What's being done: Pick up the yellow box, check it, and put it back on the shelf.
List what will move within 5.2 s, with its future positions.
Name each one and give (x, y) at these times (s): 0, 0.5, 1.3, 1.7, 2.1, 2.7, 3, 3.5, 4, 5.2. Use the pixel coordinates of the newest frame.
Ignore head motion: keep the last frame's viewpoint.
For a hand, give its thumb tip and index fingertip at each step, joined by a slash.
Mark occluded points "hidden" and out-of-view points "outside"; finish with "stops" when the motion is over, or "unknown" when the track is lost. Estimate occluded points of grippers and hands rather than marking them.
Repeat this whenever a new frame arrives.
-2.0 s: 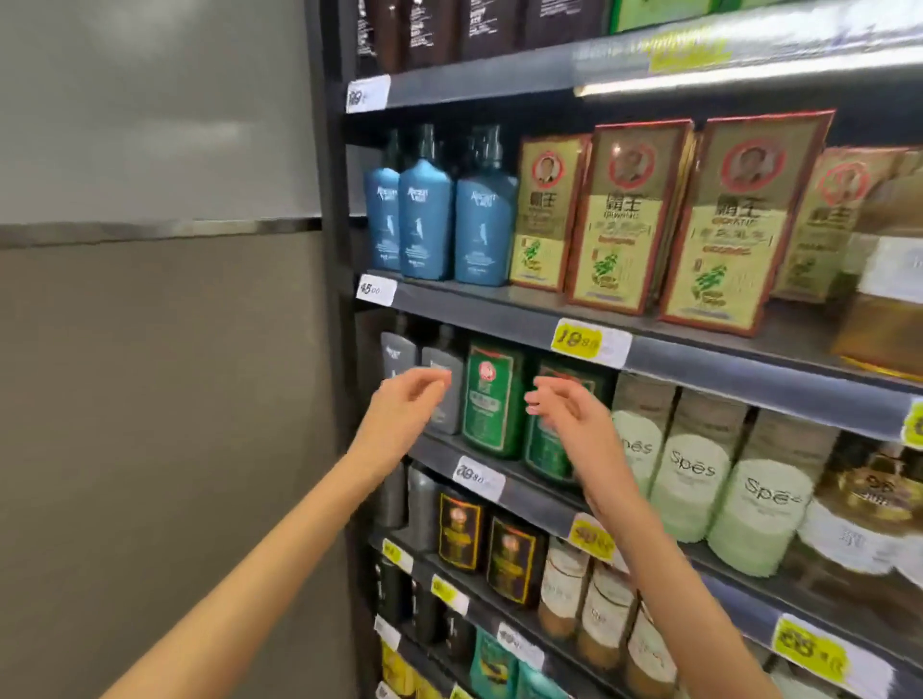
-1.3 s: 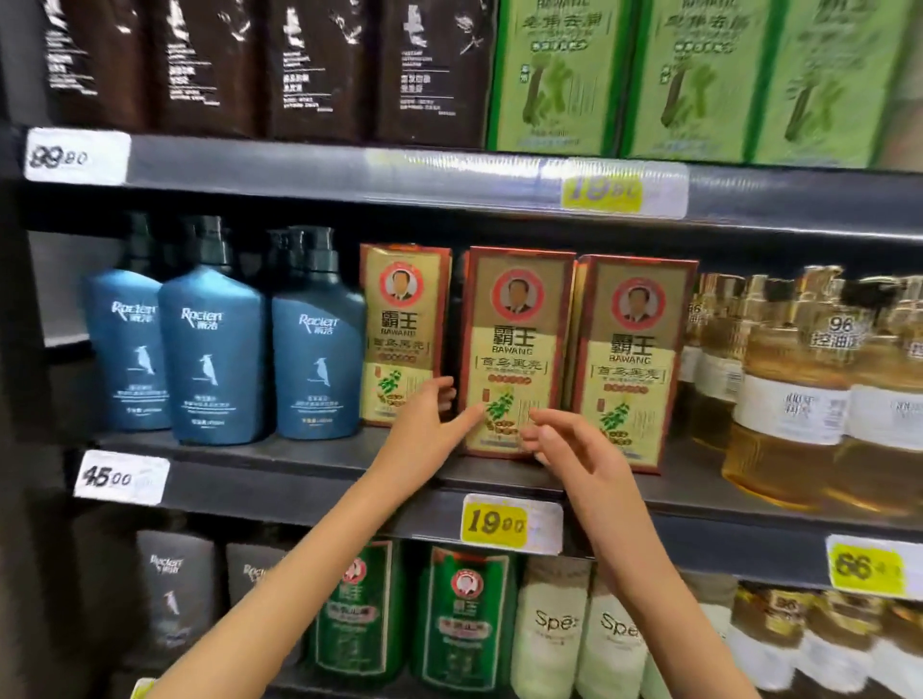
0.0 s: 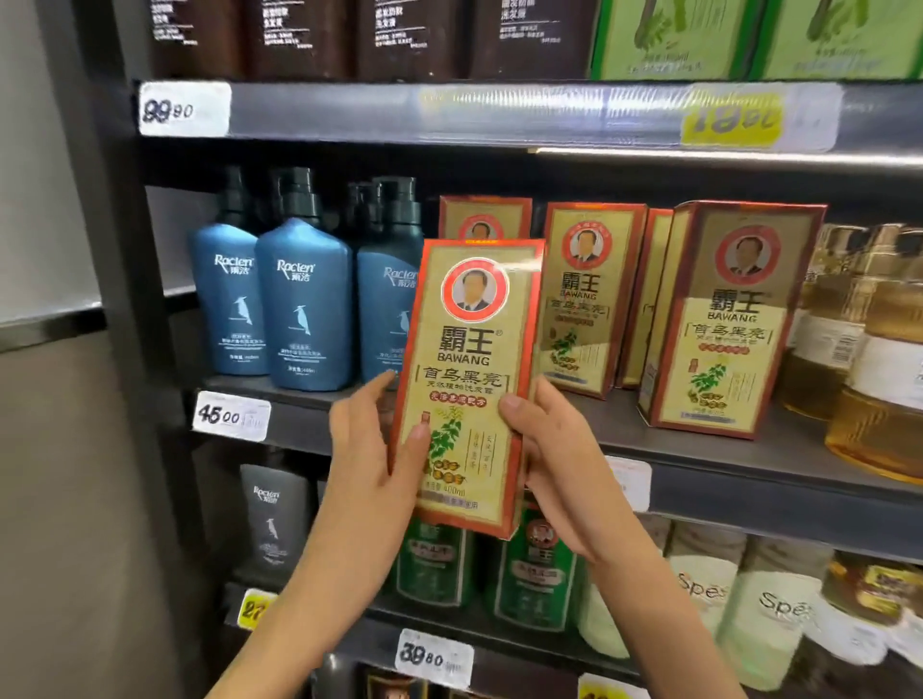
yellow Bawang shampoo box: (467, 386) (380, 386) (259, 411) (242, 474) (163, 519) (257, 445) (525, 378) (593, 314) (587, 312) (609, 310)
left hand: (428, 418)/(413, 371) (384, 522)/(421, 442) (279, 506)/(318, 425) (262, 541)/(251, 460) (184, 597)/(163, 487) (234, 494)/(252, 422) (501, 423)/(482, 353) (573, 359)/(539, 295) (572, 395)/(544, 333) (427, 346)/(440, 330)
right hand: (480, 396)/(473, 368) (448, 391)/(449, 342) (348, 401)/(332, 341) (275, 524)/(307, 415) (192, 587)/(236, 456) (300, 467)/(322, 422) (565, 378)/(539, 376) (622, 321)/(620, 297) (599, 390)/(623, 360) (481, 247)/(483, 231)

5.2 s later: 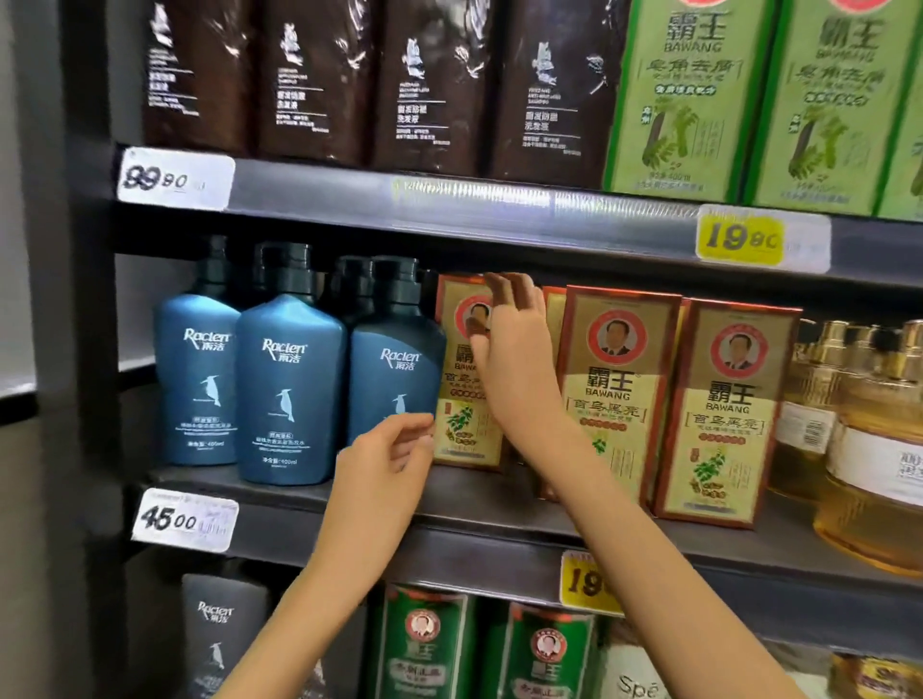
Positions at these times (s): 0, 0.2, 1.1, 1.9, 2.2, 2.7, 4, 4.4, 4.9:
blue Racien pump bottle: (394, 375) (394, 375) (394, 375) (399, 382) (407, 385) stops
blue Racien pump bottle: (290, 380) (290, 380) (290, 380) (295, 376) (307, 377) stops
left hand: (427, 434)/(441, 416) (400, 436)/(414, 420) (415, 468)/(431, 451) (306, 436)/(244, 386) (316, 429)/(258, 381) (256, 410)/(202, 375) (208, 428)/(154, 409) (594, 493)/(620, 464) (625, 518)/(645, 482)
right hand: (483, 329)/(482, 312) (470, 302)/(481, 251) (487, 333)/(474, 257) (381, 417)/(427, 404) (393, 420)/(433, 399) (400, 426)/(437, 407) (417, 455)/(441, 441) (736, 466)/(743, 439) (703, 464)/(712, 442)

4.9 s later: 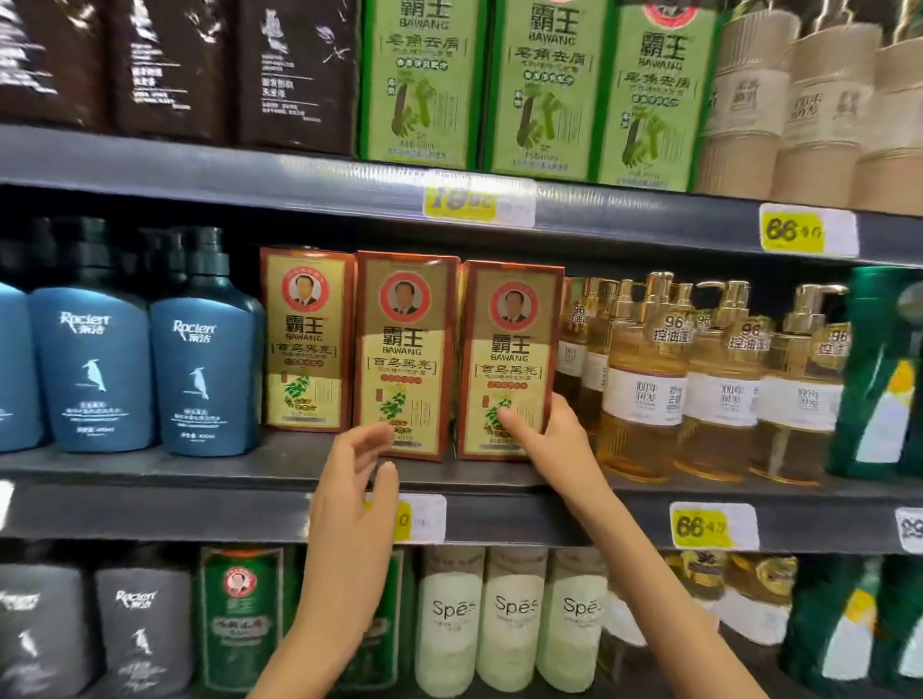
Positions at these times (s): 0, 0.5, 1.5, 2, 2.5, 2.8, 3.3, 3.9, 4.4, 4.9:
yellow Bawang shampoo box: (508, 360) (505, 362) (484, 563) (385, 602) (381, 574) (286, 573) (303, 626) outside outside (556, 412)
left hand: (390, 457)/(401, 422) (344, 495)/(353, 459) (456, 677)/(415, 525) outside/(415, 658) outside/(324, 563) (334, 675)/(329, 611) outside/(292, 672) outside outside (427, 441)/(417, 402)
right hand: (497, 409)/(514, 390) (500, 409)/(516, 394) (475, 673)/(493, 566) (425, 605)/(450, 521) (373, 619)/(394, 529) (400, 572)/(371, 524) (319, 684)/(322, 615) outside outside (590, 437)/(555, 428)

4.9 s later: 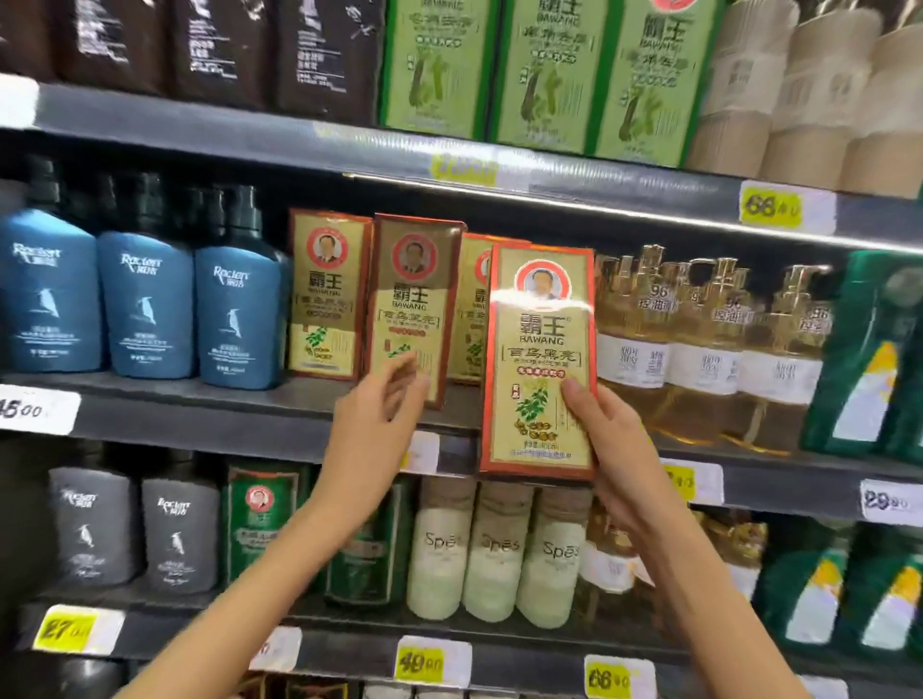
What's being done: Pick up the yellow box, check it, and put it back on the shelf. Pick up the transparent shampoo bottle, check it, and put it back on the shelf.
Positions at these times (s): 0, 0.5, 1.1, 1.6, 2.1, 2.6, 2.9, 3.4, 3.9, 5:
yellow Bawang shampoo box: (539, 360) (513, 324) (503, 318) stops
left hand: (425, 378)/(419, 347) (396, 354)/(384, 342) (402, 368)/(399, 333) (388, 377)/(395, 337) (390, 371)/(393, 332) (391, 384)/(399, 343) (377, 395)/(375, 356) (606, 387)/(600, 354) (656, 389)/(596, 345) (667, 375)/(621, 344)
right hand: (565, 381)/(540, 378) (524, 349)/(527, 336) (498, 377)/(505, 341) (496, 380)/(500, 344) (490, 376)/(499, 343) (490, 377)/(500, 355) (514, 385)/(531, 364) (718, 393)/(695, 382) (709, 403)/(696, 395) (702, 388)/(693, 372)

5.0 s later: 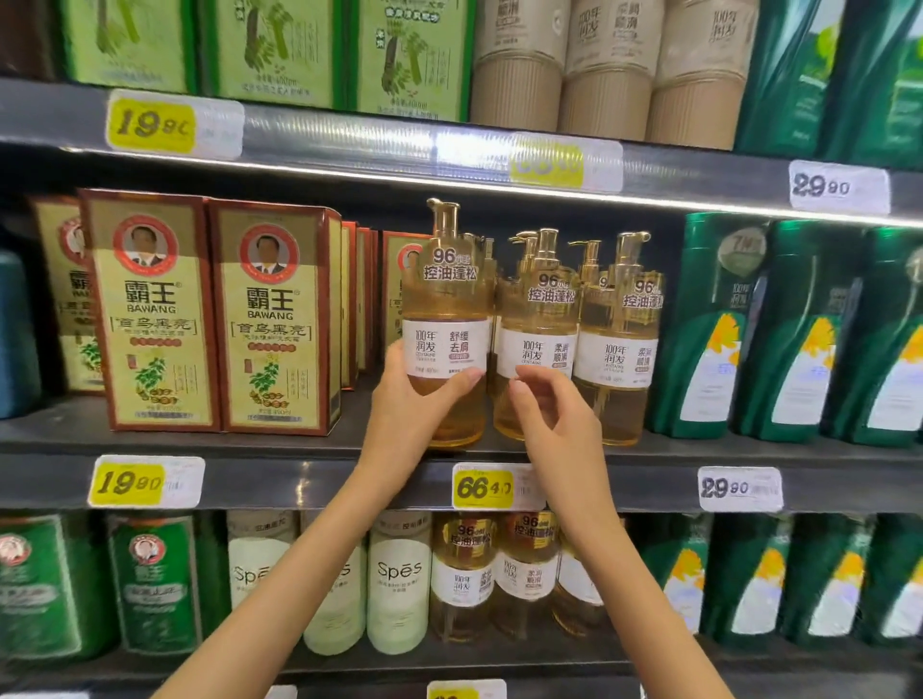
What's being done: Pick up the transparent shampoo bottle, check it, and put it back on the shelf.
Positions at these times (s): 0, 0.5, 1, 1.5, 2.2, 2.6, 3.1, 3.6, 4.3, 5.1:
transparent amber shampoo pump bottle: (446, 343) (461, 432) (465, 496) (484, 491) (479, 476) (475, 487) (492, 514) (480, 552) (455, 364) (455, 351)
left hand: (476, 369)/(438, 335) (464, 491)/(480, 434) (458, 483)/(477, 468) (453, 523)/(499, 495) (457, 497)/(488, 462) (470, 500)/(476, 466) (486, 595)/(471, 484) (470, 510)/(474, 498) (446, 376)/(442, 348) (469, 410)/(435, 337)
right hand: (512, 382)/(509, 363) (500, 376)/(449, 374) (492, 448)/(442, 424) (526, 429)/(463, 423) (500, 442)/(449, 441) (474, 490)/(454, 449) (472, 598)/(495, 455) (474, 500)/(433, 511) (447, 353)/(449, 378) (456, 392)/(469, 354)

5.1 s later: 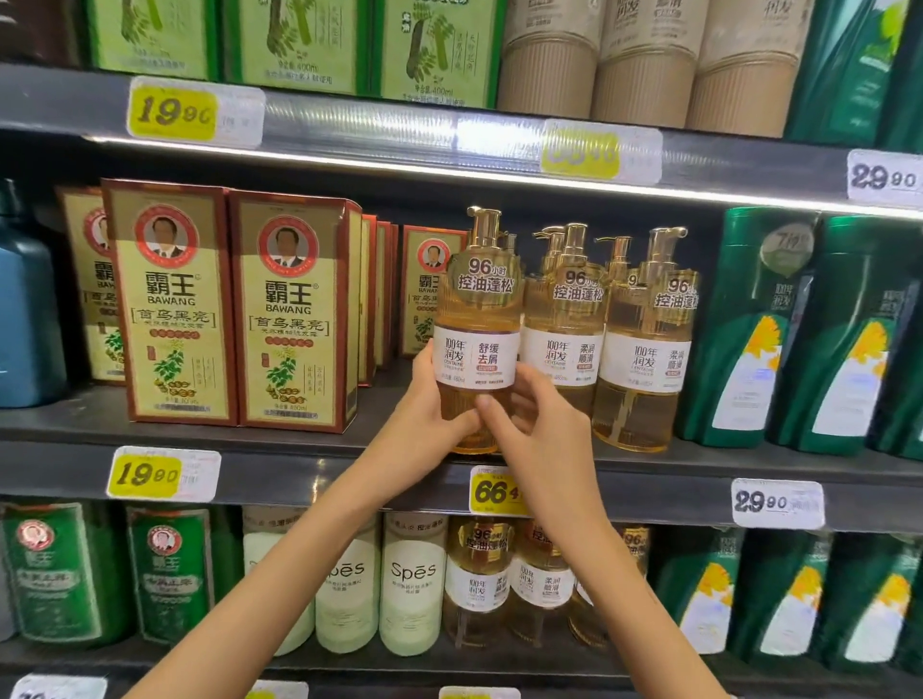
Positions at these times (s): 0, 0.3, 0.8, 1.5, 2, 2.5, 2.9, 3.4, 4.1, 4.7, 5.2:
transparent amber shampoo pump bottle: (562, 349) (562, 349) (562, 349) (562, 349) (562, 349) (558, 350) (561, 355) (579, 370) (597, 513) (649, 606) (644, 627)
left hand: (489, 411)/(455, 335) (500, 403)/(465, 342) (500, 396)/(469, 337) (499, 408)/(463, 357) (504, 394)/(474, 355) (497, 382)/(480, 364) (498, 373)/(483, 362) (464, 405)/(456, 367) (636, 647)/(594, 555) (600, 657)/(643, 684) outside/(649, 679)
right hand: (476, 393)/(490, 353) (511, 422)/(512, 398) (536, 426)/(528, 417) (584, 419)/(577, 400) (571, 302)/(608, 258) (535, 284)/(594, 281) (537, 294)/(592, 293) (549, 337)/(621, 277) (579, 469)/(574, 434) (697, 588)/(633, 548) (694, 592)/(628, 550)

